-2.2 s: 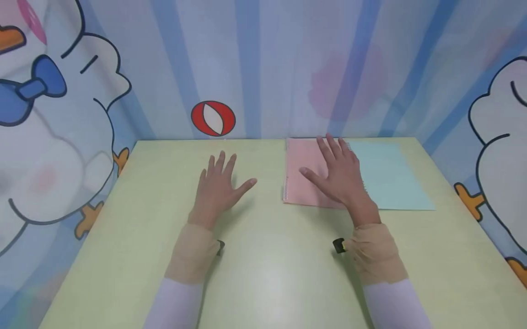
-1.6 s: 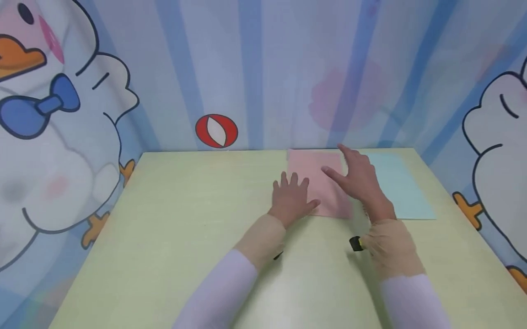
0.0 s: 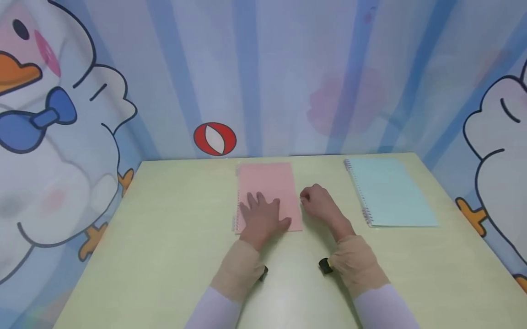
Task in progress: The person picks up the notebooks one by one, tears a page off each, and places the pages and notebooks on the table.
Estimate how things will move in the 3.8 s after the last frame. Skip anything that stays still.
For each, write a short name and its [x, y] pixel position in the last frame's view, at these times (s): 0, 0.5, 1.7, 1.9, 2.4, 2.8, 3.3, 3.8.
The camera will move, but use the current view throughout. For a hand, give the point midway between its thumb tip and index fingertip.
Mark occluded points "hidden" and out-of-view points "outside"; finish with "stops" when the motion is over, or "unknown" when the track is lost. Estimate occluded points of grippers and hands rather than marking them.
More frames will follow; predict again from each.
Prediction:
pink spiral notebook: [268, 195] [265, 195] [263, 194] [263, 197] [247, 197] [236, 197] [234, 199] [232, 200]
left hand: [282, 205] [288, 203] [288, 195] [276, 180] [230, 168] [194, 172] [186, 195] [206, 196]
right hand: [300, 195] [300, 194] [286, 201] stops

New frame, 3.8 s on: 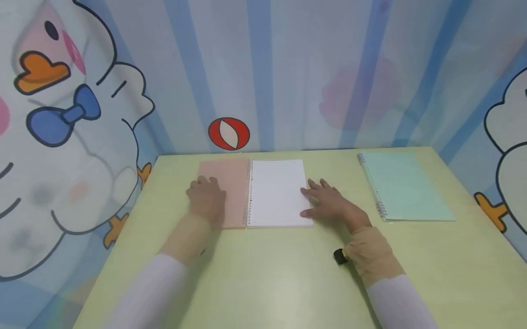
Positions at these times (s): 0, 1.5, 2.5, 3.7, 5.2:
white notebook page: [279, 193] [282, 197] [282, 196] [282, 195] [289, 203]
left hand: [220, 190] [262, 176] stops
right hand: [298, 197] [290, 169] [296, 166] [298, 164] [314, 174]

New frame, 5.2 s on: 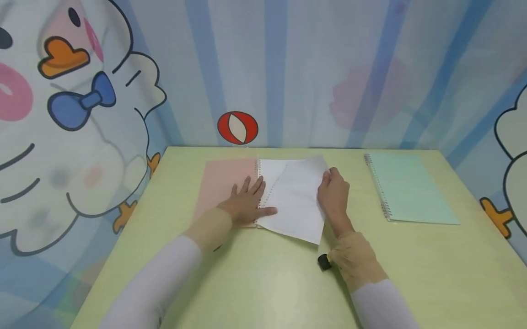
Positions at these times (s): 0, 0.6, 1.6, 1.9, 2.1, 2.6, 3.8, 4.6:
pink spiral notebook: hidden [250, 193] [241, 193] [239, 193] [239, 194] [239, 193] [238, 193] [252, 193]
white notebook page: [295, 198] [314, 188] [330, 193] stops
right hand: [320, 172] [326, 156] [342, 167] [343, 169] [343, 163] [295, 168] [285, 194] [285, 193]

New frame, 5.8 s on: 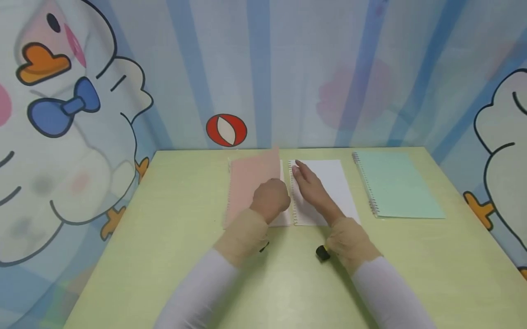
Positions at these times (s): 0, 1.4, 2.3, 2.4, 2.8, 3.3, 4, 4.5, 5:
mint green spiral notebook: [397, 185] [397, 185] [397, 185] [397, 185] [397, 185] [391, 186] [385, 185] [383, 186] [379, 179]
left hand: [278, 193] [265, 162] [317, 174] [335, 187] [380, 210] [390, 208] [404, 208] [401, 198] [398, 171]
right hand: [292, 163] [304, 159] [352, 154] [369, 160] [405, 181] [403, 187] [403, 188] [411, 187] [384, 191]

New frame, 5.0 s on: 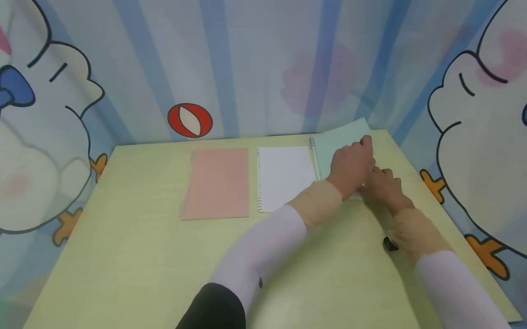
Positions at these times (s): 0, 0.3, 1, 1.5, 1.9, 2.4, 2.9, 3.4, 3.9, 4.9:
mint green spiral notebook: [341, 163] [340, 168] [319, 170] [317, 170] [317, 170] [319, 181] [322, 186] stops
white notebook page: hidden [346, 169] [346, 169] [346, 169] [346, 169] [346, 179] stops
left hand: [358, 153] [342, 140] [285, 170] [268, 185] [268, 192] [314, 165] [319, 168] unknown

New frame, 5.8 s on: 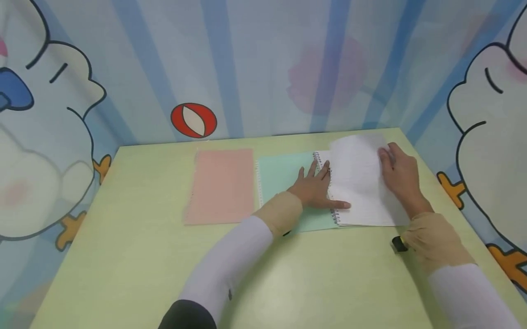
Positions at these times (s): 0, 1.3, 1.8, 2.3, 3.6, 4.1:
mint green spiral notebook: [323, 189] [322, 184] [321, 179] stops
white notebook page: [364, 181] [387, 178] [361, 201] [353, 248] [359, 266] [359, 266]
left hand: [331, 183] [330, 183] [319, 175] [282, 167] [275, 172] [275, 172]
right hand: [373, 150] [402, 146] [354, 164] [314, 213] [356, 170] [356, 176]

